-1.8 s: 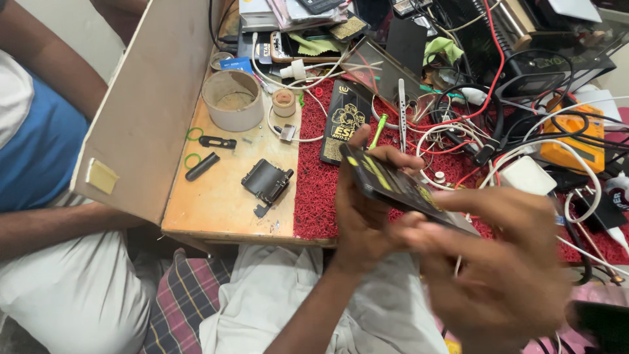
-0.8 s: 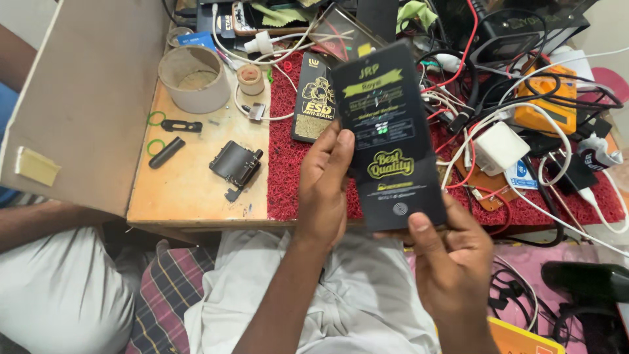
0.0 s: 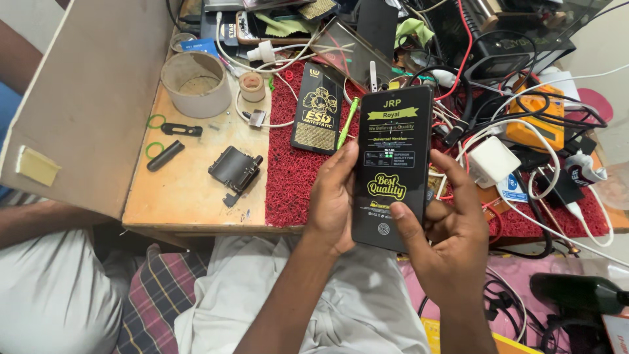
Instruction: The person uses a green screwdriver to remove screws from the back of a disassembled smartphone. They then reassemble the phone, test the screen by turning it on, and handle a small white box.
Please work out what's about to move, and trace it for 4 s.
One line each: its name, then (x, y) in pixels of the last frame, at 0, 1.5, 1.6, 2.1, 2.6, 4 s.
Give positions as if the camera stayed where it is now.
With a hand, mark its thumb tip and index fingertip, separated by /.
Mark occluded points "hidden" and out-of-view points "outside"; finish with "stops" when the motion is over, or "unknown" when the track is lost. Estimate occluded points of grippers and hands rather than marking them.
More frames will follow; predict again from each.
black smartphone with open back: (392, 169) (394, 171) (397, 177) (397, 180) (403, 183) (372, 143)
left hand: (350, 142)/(383, 139) (358, 141)/(386, 142) (362, 144)/(389, 147) (365, 149)/(388, 152) (372, 153)/(396, 154) (334, 122)/(359, 120)
right hand: (398, 208)/(434, 154) (439, 189)/(439, 162) (457, 158)/(448, 140) (454, 111)/(439, 151) (428, 118)/(422, 115) (407, 205)/(391, 222)

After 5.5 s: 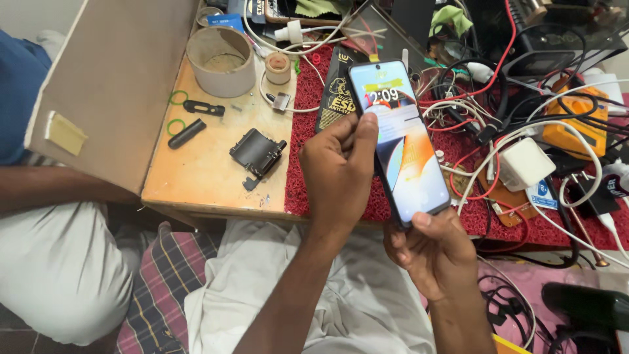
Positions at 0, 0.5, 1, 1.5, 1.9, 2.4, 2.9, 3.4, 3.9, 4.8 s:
black smartphone with open back: (399, 142) (397, 150) (395, 153) (402, 156) (407, 152) (393, 157) (384, 166) (392, 180) (407, 198) (378, 197)
left hand: (369, 116)/(382, 129) (360, 137)/(375, 131) (360, 135)/(379, 127) (366, 137)/(384, 137) (391, 137)/(374, 106) (385, 141)/(376, 126) (339, 137)/(352, 133) (337, 135)/(357, 142) (367, 170)/(379, 156) (327, 147)/(341, 145)
right hand: (423, 217)/(403, 209) (398, 236)/(394, 221) (475, 196)/(396, 180) (460, 200)/(395, 188) (453, 202)/(412, 174) (406, 215)/(428, 176) (448, 195)/(443, 163) (434, 183)/(423, 189) (455, 206)/(454, 197) (413, 192)/(409, 194)

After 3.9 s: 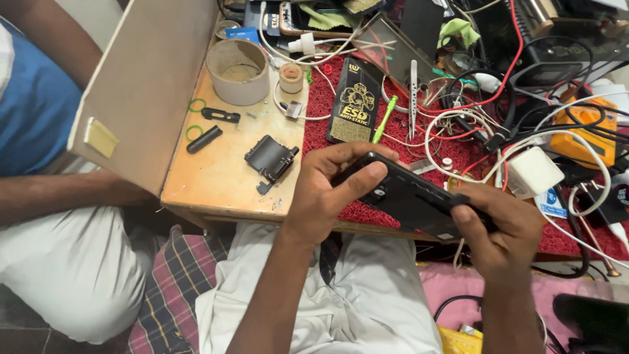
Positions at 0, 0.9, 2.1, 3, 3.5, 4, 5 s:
black smartphone with open back: (413, 199) (382, 199) (364, 191) stops
flat white packaging sleeve: outside outside outside outside outside outside (423, 136)
left hand: (375, 170)/(386, 158) (336, 149)/(349, 148) (322, 153)/(320, 163) (307, 168)/(300, 158) (302, 174)/(301, 168) (304, 167)/(305, 162) (337, 137)/(325, 114)
right hand: (460, 207)/(458, 199) (419, 194)/(415, 196) (402, 233)/(409, 151) outside outside outside (466, 134)/(478, 121)

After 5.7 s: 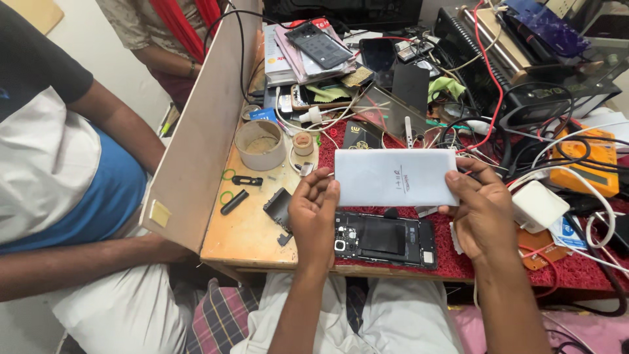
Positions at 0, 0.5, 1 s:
flat white packaging sleeve: (395, 177) (398, 174) (506, 108)
left hand: (336, 183)/(329, 170) (335, 178)/(334, 170) (283, 176)/(286, 172)
right hand: (453, 175)/(457, 162) (458, 169)/(457, 166) (549, 93)/(576, 84)

